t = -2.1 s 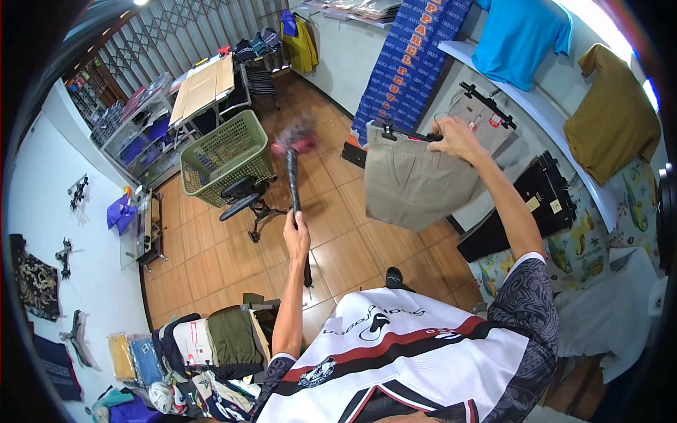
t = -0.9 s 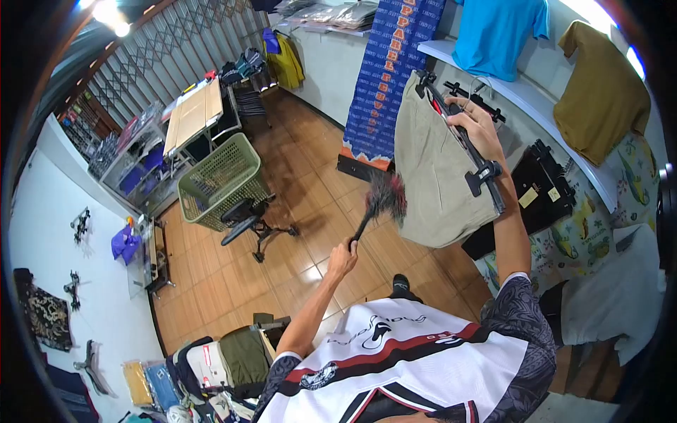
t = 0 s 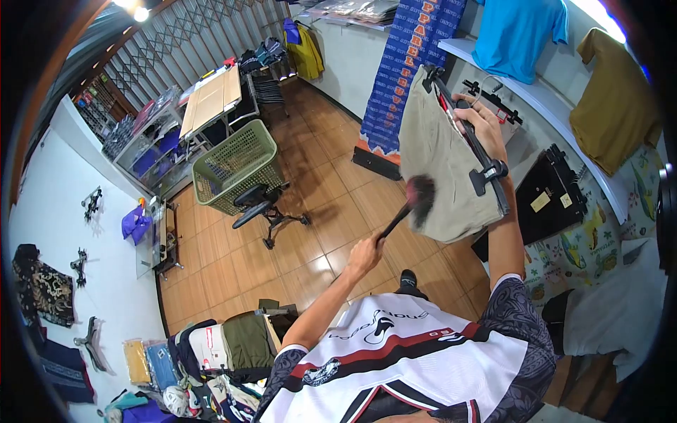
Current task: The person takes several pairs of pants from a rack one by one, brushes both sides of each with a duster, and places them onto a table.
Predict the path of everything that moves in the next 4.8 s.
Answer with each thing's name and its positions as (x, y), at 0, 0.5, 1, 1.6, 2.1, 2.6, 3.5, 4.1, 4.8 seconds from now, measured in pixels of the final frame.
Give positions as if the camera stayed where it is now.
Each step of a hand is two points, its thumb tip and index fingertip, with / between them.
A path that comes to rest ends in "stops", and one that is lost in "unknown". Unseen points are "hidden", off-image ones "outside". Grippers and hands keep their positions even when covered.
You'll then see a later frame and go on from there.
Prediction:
pink and black feather duster: (411, 204) (428, 193) (361, 149) (252, 277) (221, 368) (232, 406) (251, 408) stops
khaki shorts on clip hanger: (442, 167) (424, 166) (417, 179) (315, 211) (226, 263) (191, 301) (203, 344) (203, 345) (210, 346)
left hand: (384, 239)/(381, 232) (380, 252)/(379, 246) (349, 218)/(346, 212) (279, 320)/(279, 319) (263, 378)/(265, 380) (264, 402)/(268, 403) (265, 397)/(271, 396) stops
right hand: (460, 110)/(454, 99) (454, 101)/(448, 97) (404, 136)/(393, 113) (280, 194)/(268, 172) (186, 262)/(179, 254) (164, 296)/(160, 292) (196, 362)/(191, 359) (198, 365)/(192, 364) (234, 362)/(231, 363)

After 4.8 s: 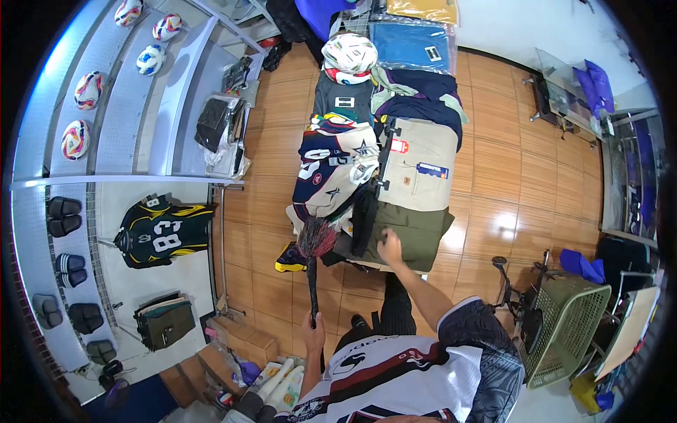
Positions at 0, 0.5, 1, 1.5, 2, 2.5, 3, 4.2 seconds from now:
pink and black feather duster: (313, 253) (340, 257) (378, 346) (414, 415) outside outside outside outside
left hand: (319, 315)/(318, 313) (321, 316)/(321, 315) (335, 364)/(328, 357) (376, 409)/(370, 400) outside outside outside/(388, 421) outside
right hand: (383, 239)/(384, 232) (422, 310)/(425, 307) (382, 373)/(382, 371) (374, 420)/(375, 419) outside outside outside outside

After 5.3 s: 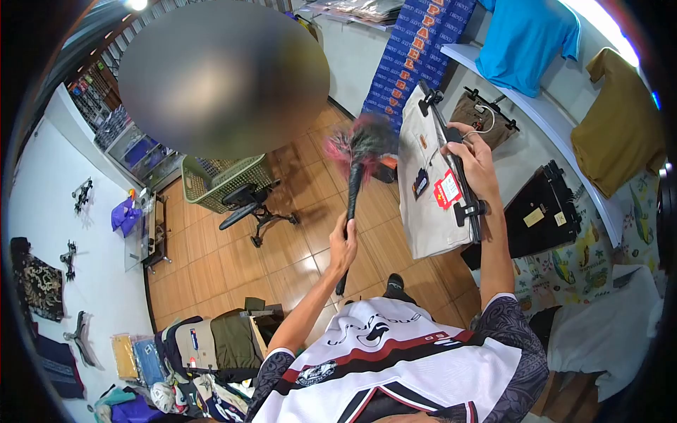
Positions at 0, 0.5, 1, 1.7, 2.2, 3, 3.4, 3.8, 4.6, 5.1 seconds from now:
pink and black feather duster: (359, 161) (372, 159) (350, 242) (282, 160) (375, 213) (384, 176) (338, 169) (359, 192) (293, 180) (259, 313)
cream shorts on clip hanger: (432, 185) (433, 175) (431, 172) (416, 204) (428, 184) (418, 189) (406, 196) (407, 191) (346, 197) (244, 237)
left hand: (354, 221)/(353, 214) (358, 213)/(356, 204) (336, 260)/(335, 256) (288, 218)/(285, 209) (353, 239)/(351, 234) (358, 228)/(355, 223) (339, 214)/(337, 206) (338, 236)/(335, 231) (296, 247)/(293, 240) (273, 340)/(272, 341)
right hand: (453, 143)/(448, 127) (471, 159)/(449, 116) (457, 143)/(457, 109) (421, 175)/(423, 164) (439, 144)/(442, 134) (422, 147)/(416, 126) (427, 153)/(422, 131) (419, 144)/(417, 126) (308, 162)/(299, 144) (193, 225)/(183, 215)

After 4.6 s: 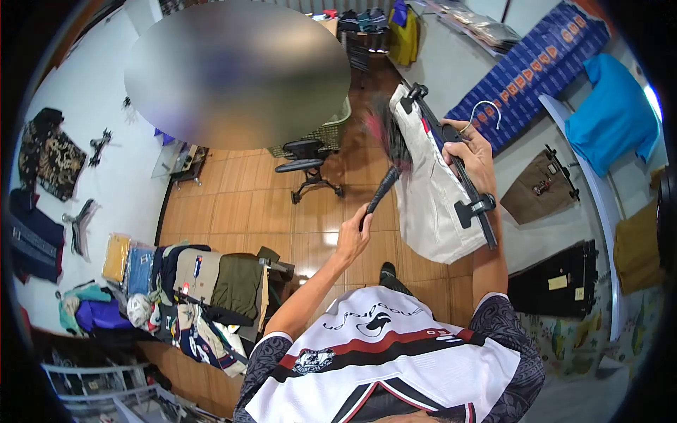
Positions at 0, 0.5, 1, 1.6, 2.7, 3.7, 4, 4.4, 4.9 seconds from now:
pink and black feather duster: (394, 153) (287, 266) (234, 329) (223, 353) (236, 360) (206, 338) (217, 317) (274, 278) (389, 224)
cream shorts on clip hanger: (434, 190) (313, 186) (222, 217) (195, 235) (191, 270) (198, 272) stops
left hand: (370, 217)/(368, 209) (291, 298)/(288, 299) (265, 347)/(266, 348) (253, 363)/(258, 363) (257, 359)/(263, 357) (233, 354)/(237, 354) (244, 350)/(244, 350) (285, 323)/(284, 321) (365, 265)/(362, 262)
right hand: (449, 144)/(443, 125) (288, 150)/(278, 136) (188, 199)/(182, 191) (169, 228)/(163, 222) (174, 289)/(165, 285) (268, 270)/(269, 269) (316, 274)/(315, 275) (398, 294)/(395, 297) (482, 266)/(484, 265)

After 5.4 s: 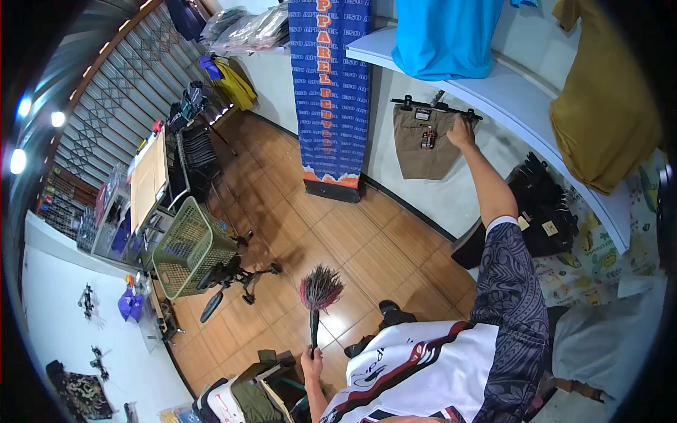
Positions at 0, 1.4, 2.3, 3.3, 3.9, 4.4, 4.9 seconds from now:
pink and black feather duster: (317, 300) (302, 268) (250, 318) (303, 330) (287, 342) (311, 334) (260, 325)
brown shorts on clip hanger: (427, 141) (435, 209) (363, 292) (382, 311) (371, 312) (381, 314) (379, 289)
left hand: (317, 349)/(315, 347) (301, 319)/(301, 317) (278, 366)/(282, 361) (302, 361)/(303, 356) (289, 376)/(292, 367) (302, 359)/(300, 353) (264, 368)/(263, 360)
right hand: (450, 129)/(455, 116) (434, 186)/(438, 191) (358, 332)/(358, 306) (369, 400)/(360, 376) (362, 389)/(355, 367) (354, 390)/(331, 379) (360, 310)/(367, 292)

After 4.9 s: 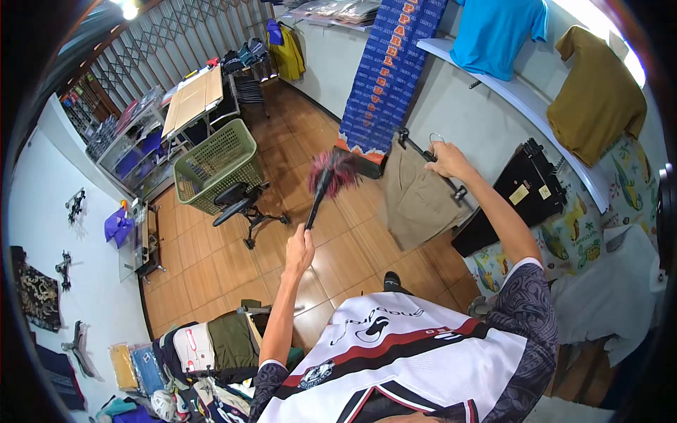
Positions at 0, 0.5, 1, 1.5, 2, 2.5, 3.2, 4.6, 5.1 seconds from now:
pink and black feather duster: (328, 178) (388, 221) (388, 197) (404, 201) (393, 189) (373, 158) (341, 221) (197, 385) (224, 404)
brown shorts on clip hanger: (419, 197) (421, 176) (428, 177) (406, 162) (421, 170) (407, 180) (349, 175) (152, 313) (160, 329)
left hand: (309, 231)/(308, 226) (359, 249)/(358, 247) (358, 231)/(357, 227) (364, 249)/(363, 243) (365, 236)/(364, 230) (350, 226)/(348, 218) (317, 269)/(316, 261) (229, 395)/(232, 395) (247, 404)/(252, 403)
right hand: (428, 166)/(435, 153) (428, 133)/(429, 129) (433, 138)/(429, 131) (429, 128)/(429, 125) (429, 132)/(428, 124) (423, 133)/(420, 126) (356, 131)/(357, 127) (143, 302)/(139, 297) (155, 323)/(150, 319)

